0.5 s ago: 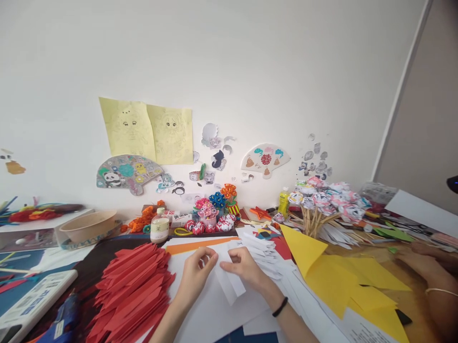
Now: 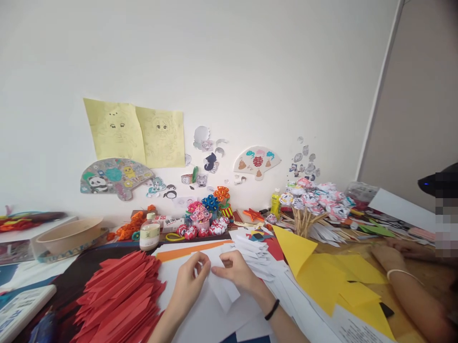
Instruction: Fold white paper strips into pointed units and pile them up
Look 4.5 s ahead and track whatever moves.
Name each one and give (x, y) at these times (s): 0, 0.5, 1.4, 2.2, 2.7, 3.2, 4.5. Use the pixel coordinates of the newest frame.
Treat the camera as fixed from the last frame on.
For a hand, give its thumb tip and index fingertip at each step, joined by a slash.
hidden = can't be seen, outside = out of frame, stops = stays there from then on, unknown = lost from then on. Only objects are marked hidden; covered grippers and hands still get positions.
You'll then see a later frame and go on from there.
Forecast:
folded white paper strip: (221, 285) (222, 286) (221, 277) (215, 260) (217, 246) (219, 245) (211, 249)
left hand: (211, 261)/(209, 268) (211, 262)/(209, 270) (209, 269)/(209, 274) (202, 254)/(201, 258) (211, 259)/(207, 265) (211, 267)/(211, 260) (209, 260)/(207, 264)
right hand: (212, 269)/(232, 267) (211, 271)/(232, 268) (214, 262)/(232, 264) (218, 257)/(218, 254) (217, 255)/(216, 262) (218, 255)/(218, 267) (212, 269)/(208, 268)

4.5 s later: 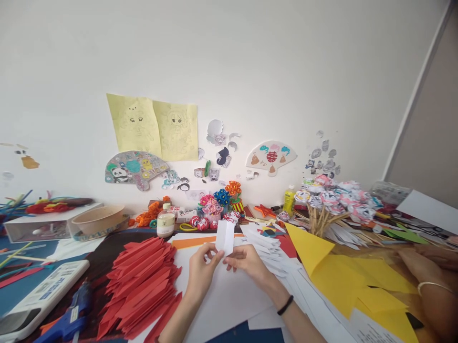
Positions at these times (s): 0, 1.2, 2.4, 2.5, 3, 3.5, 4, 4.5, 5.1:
folded white paper strip: (225, 240) (230, 242) (231, 243) (231, 243) (231, 241) (234, 242) (231, 244) (227, 250) (226, 264)
left hand: (222, 251)/(220, 254) (225, 251)/(223, 256) (221, 248)/(220, 258) (222, 248)/(222, 258) (222, 248)/(222, 259) (228, 254)/(226, 266) (224, 251)/(221, 264) (223, 251)/(221, 262) (218, 252)/(221, 252)
right hand: (226, 259)/(222, 258) (227, 255)/(223, 257) (228, 254)/(227, 258) (228, 253)/(227, 258) (229, 253)/(227, 257) (230, 251)/(230, 255) (227, 256)/(225, 259) (232, 245)/(232, 260) (224, 257)/(235, 267)

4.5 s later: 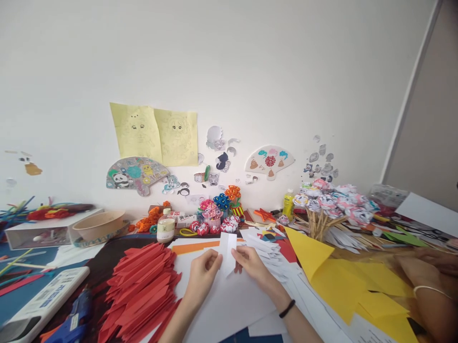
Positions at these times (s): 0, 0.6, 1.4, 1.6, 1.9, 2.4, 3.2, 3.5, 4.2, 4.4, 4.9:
folded white paper strip: (227, 254) (225, 269) (229, 271) stops
left hand: (222, 256)/(220, 267) (218, 257)/(220, 257) stops
right hand: (231, 250)/(231, 265) (223, 262)/(234, 271) (226, 261)/(242, 265) stops

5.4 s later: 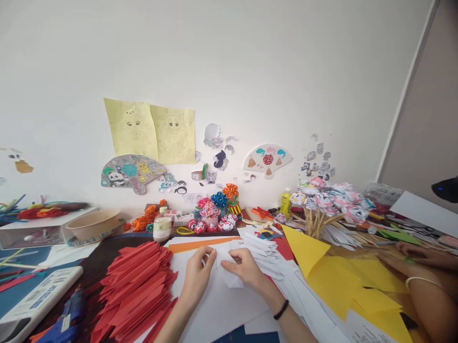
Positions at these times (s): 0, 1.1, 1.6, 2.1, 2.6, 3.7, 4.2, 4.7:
folded white paper strip: (228, 270) (228, 268) (229, 270) (230, 272) (229, 273) (226, 268) (226, 273) (219, 262)
right hand: (222, 261)/(240, 263) (222, 260)/(233, 264) (224, 256)/(240, 261) (223, 258)/(241, 260) (223, 259)/(240, 260) (235, 239)/(232, 239) unknown

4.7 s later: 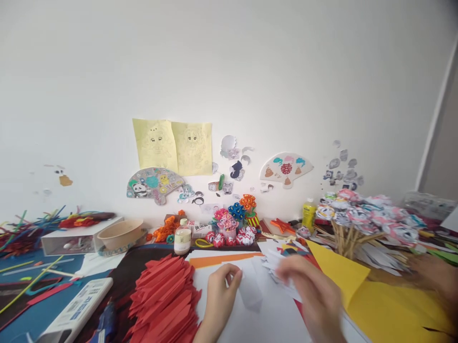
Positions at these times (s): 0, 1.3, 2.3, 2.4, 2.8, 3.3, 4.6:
folded white paper strip: (248, 286) (249, 290) (252, 302) stops
right hand: (274, 263)/(267, 264) (244, 278)/(259, 286) (247, 284)/(262, 288) stops

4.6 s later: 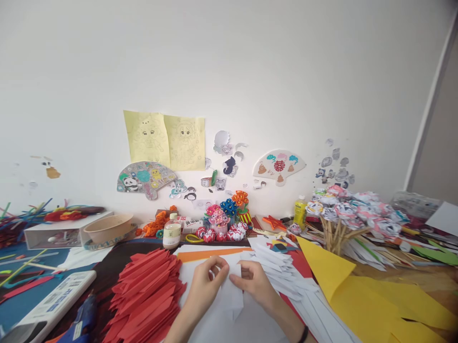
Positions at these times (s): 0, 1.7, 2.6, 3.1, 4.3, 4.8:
folded white paper strip: (235, 293) (240, 293) (241, 258) (235, 250) (239, 252) (239, 256)
left hand: (229, 265)/(229, 271) (229, 267)/(229, 274) (236, 270)/(229, 274) (235, 267)/(228, 275) (230, 267)/(227, 257) (231, 266)/(230, 272)

